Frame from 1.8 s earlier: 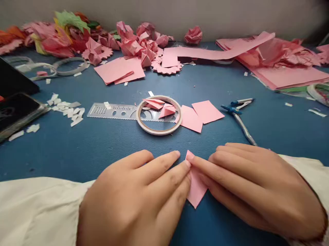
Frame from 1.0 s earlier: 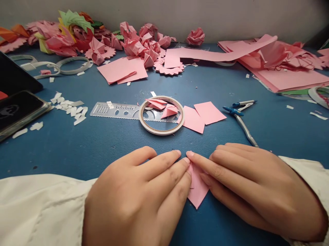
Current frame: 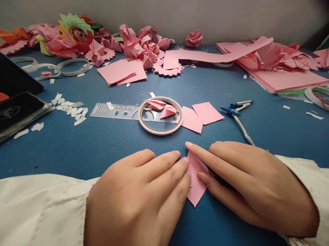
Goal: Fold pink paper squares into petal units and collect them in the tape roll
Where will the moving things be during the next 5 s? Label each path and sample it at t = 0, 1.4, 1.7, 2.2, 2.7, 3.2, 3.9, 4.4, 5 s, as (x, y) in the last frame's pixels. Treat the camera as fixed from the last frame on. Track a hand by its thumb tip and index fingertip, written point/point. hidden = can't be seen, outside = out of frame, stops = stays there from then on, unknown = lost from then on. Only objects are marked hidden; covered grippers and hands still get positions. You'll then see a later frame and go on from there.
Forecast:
small pink origami paper: (195, 180) (193, 181) (194, 181) (196, 178) (196, 175) (198, 173) (193, 188) (193, 197) (191, 199)
left hand: (223, 219)/(209, 176) (162, 199)/(164, 220) (177, 209)/(159, 226) (210, 201)/(193, 181) (180, 163)/(176, 186) (187, 169)/(180, 168) (183, 174)/(176, 211) (184, 177)/(173, 209) (184, 180)/(177, 214)
right hand: (202, 167)/(183, 146) (203, 169)/(186, 156) (204, 169)/(187, 157) (201, 167)/(212, 179) (207, 167)/(209, 186) (215, 166)/(209, 180) (207, 190)/(184, 170) (210, 186)/(192, 181) (213, 187)/(195, 185)

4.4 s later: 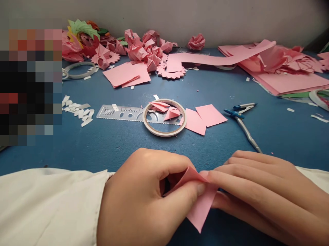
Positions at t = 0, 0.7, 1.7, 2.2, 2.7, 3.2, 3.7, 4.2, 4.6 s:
small pink origami paper: (198, 196) (197, 199) (199, 202) (206, 207) (203, 208) (203, 204) (208, 201) (211, 197) (211, 189)
left hand: (189, 177)/(179, 207) (189, 180)/(183, 213) (187, 180)/(194, 214) (189, 179)/(187, 212) (185, 178)/(191, 208) (189, 176)/(183, 212) (189, 174)/(174, 211) (188, 179)/(173, 208) (184, 176)/(180, 203)
right hand: (215, 186)/(197, 181) (218, 187)/(200, 185) (226, 183)/(209, 191) (221, 184)/(210, 190) (246, 196)/(214, 195) (216, 178)/(209, 183) (220, 188)/(210, 188) (221, 184)/(225, 208) (212, 186)/(231, 220)

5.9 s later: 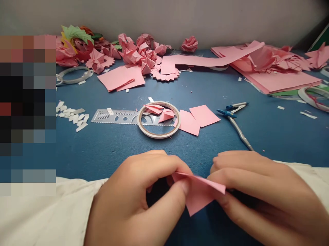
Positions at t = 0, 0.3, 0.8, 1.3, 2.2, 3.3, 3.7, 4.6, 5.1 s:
small pink origami paper: (198, 191) (198, 208) (194, 204) (196, 209) (196, 213) (195, 218) (198, 221) (199, 222) (199, 187)
left hand: (175, 171)/(190, 203) (170, 184)/(180, 206) (178, 177)/(178, 217) (186, 188)/(173, 221) (194, 189)/(167, 224) (190, 187)/(173, 227) (189, 188)/(178, 227) (187, 177)/(176, 230) (203, 197)/(164, 201)
right hand: (212, 179)/(213, 202) (212, 191)/(194, 187) (214, 180)/(188, 178) (213, 219)/(189, 200) (212, 203)/(186, 186) (212, 222)/(191, 191) (210, 222)/(191, 194) (226, 199)/(208, 202) (216, 172)/(201, 175)

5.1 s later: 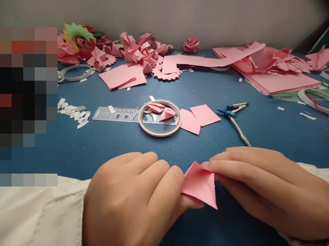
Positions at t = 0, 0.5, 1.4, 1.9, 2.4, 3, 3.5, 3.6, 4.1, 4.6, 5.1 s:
small pink origami paper: (200, 184) (200, 175) (200, 167) (200, 174) (199, 174) (199, 179) (200, 180) (196, 177) (195, 174) (195, 162) (191, 175)
left hand: (205, 192)/(164, 198) (156, 170)/(170, 189) (155, 167)/(177, 176) (166, 171)/(178, 172) (165, 174)/(178, 169) (175, 187)/(183, 167) (168, 195)/(185, 168) (176, 187)/(185, 167) (175, 172)/(177, 175) (158, 164)/(174, 176) (169, 173)/(178, 188)
right hand: (217, 170)/(201, 173) (217, 164)/(204, 169) (217, 166)/(213, 177) (223, 166)/(200, 167) (213, 187)/(204, 181) (213, 167)/(208, 178) (215, 165)/(215, 187) (210, 162)/(218, 186) (209, 157)/(215, 179) (210, 157)/(202, 167) (206, 167)/(196, 172)

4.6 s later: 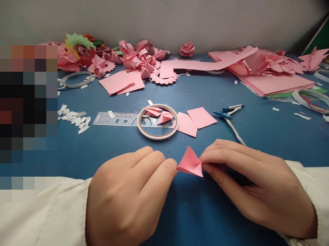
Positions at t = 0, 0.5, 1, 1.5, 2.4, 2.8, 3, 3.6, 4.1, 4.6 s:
small pink origami paper: (191, 163) (188, 175) (188, 176) (188, 176) (188, 172) (188, 171) (185, 171) (186, 201) (186, 184) (189, 182)
left hand: (156, 166)/(171, 177) (167, 174)/(176, 189) (202, 180)/(192, 176) (173, 166)/(181, 180) (185, 177)/(193, 182) (199, 187)/(195, 181) (190, 181)/(190, 182) (197, 185)/(190, 182) (155, 169)/(171, 180) (185, 174)/(185, 174)
right hand: (206, 159)/(197, 168) (202, 168)/(192, 173) (194, 171)/(190, 178) (197, 167)/(187, 176) (204, 179)/(206, 196) (200, 177)/(202, 190) (203, 178)/(197, 188) (205, 189)/(193, 192) (204, 176)/(197, 188) (203, 175)/(198, 186)

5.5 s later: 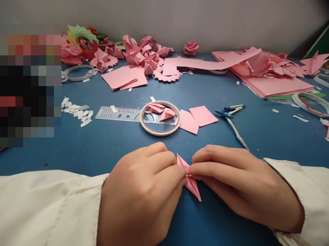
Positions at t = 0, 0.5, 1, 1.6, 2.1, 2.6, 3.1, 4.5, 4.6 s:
small pink origami paper: (189, 177) (188, 177) (188, 177) (188, 177) (189, 178) (189, 181) (189, 182) (190, 184) (191, 186)
left hand: (184, 171)/(183, 187) (175, 170)/(181, 187) (174, 168)/(175, 187) (176, 169)/(178, 185) (177, 167)/(175, 186) (183, 166)/(177, 184) (185, 168)/(172, 189) (185, 165)/(194, 170) (189, 168)/(192, 179)
right hand: (198, 167)/(182, 173) (193, 167)/(188, 179) (191, 167)/(186, 177) (187, 170)/(187, 181) (192, 208)/(190, 182) (197, 170)/(186, 183) (197, 171)/(187, 186) (206, 177)/(189, 181) (207, 175)/(190, 180)

